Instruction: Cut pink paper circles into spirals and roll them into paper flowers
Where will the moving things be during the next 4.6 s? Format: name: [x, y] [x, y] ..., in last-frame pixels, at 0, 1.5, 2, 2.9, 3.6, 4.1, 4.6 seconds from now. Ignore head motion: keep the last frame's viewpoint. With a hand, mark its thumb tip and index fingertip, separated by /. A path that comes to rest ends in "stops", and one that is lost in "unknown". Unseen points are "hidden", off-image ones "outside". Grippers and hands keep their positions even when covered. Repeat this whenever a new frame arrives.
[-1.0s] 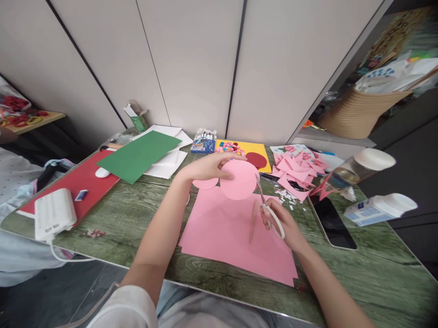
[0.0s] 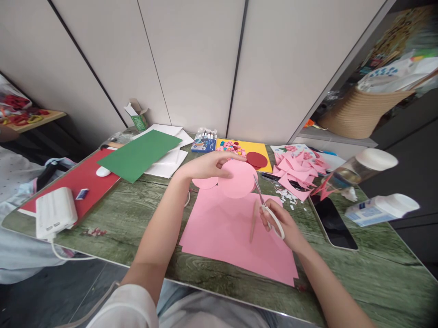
left hand: [230, 176]/[246, 160] [232, 178]/[241, 166] [235, 175]/[244, 158] [230, 176]/[237, 170] [232, 179]/[233, 177] [231, 176]/[232, 174] [232, 181]/[237, 177]

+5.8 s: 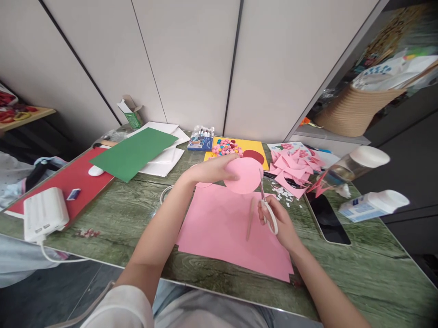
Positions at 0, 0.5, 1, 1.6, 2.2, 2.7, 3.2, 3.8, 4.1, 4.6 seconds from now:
pink paper circle: [242, 176] [239, 178] [236, 174] [234, 180] [232, 177] [231, 181] [231, 181] [232, 176] stops
left hand: [237, 177]/[243, 161] [232, 178]/[240, 169] [229, 174]/[235, 164] [228, 179]/[227, 175] [225, 174]/[226, 171] [226, 178]/[226, 175] [225, 177]/[228, 174] [225, 173]/[233, 163] [226, 174]/[234, 164] [227, 175]/[233, 167]

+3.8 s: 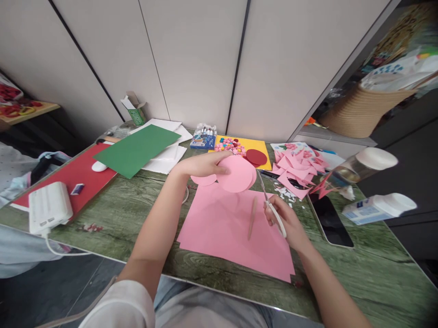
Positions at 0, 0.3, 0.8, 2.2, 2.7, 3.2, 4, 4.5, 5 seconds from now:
white-handled scissors: [268, 202] [268, 203] [267, 203] [265, 204] [264, 204] [264, 204] [263, 203] [284, 193] [287, 191]
left hand: [229, 172]/[237, 162] [229, 172]/[237, 163] [230, 173]/[236, 166] [228, 174]/[226, 172] [227, 175]/[226, 172] [227, 176]/[232, 173] [227, 173]/[226, 170] [228, 171]/[229, 168] [229, 169]/[234, 163]
right hand: [266, 208]/[270, 214] [265, 209]/[268, 214] [264, 209]/[267, 215] [264, 211]/[267, 215] [263, 210]/[266, 216] [262, 210]/[266, 216] [261, 210]/[266, 216] [290, 191]/[278, 201] [295, 192]/[278, 199]

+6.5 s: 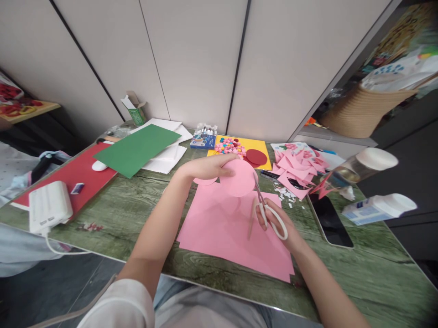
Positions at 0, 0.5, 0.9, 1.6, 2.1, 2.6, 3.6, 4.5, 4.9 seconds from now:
left hand: [235, 173]/[239, 169] [231, 172]/[239, 168] [231, 170]/[237, 166] [233, 173]/[240, 168] [237, 169]/[241, 164] [235, 177]/[247, 163] [234, 177]/[233, 174] stops

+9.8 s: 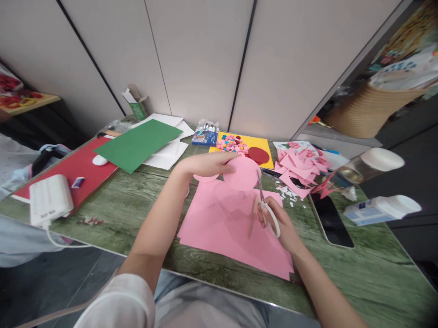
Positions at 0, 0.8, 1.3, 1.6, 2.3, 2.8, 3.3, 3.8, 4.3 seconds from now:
left hand: [235, 170]/[229, 170] [235, 175]/[239, 170] [232, 177]/[234, 172] [232, 174]/[233, 170] [231, 175]/[227, 174] [231, 171]/[227, 171] [234, 177]/[235, 173] [234, 178]/[234, 173] [232, 173]/[229, 171]

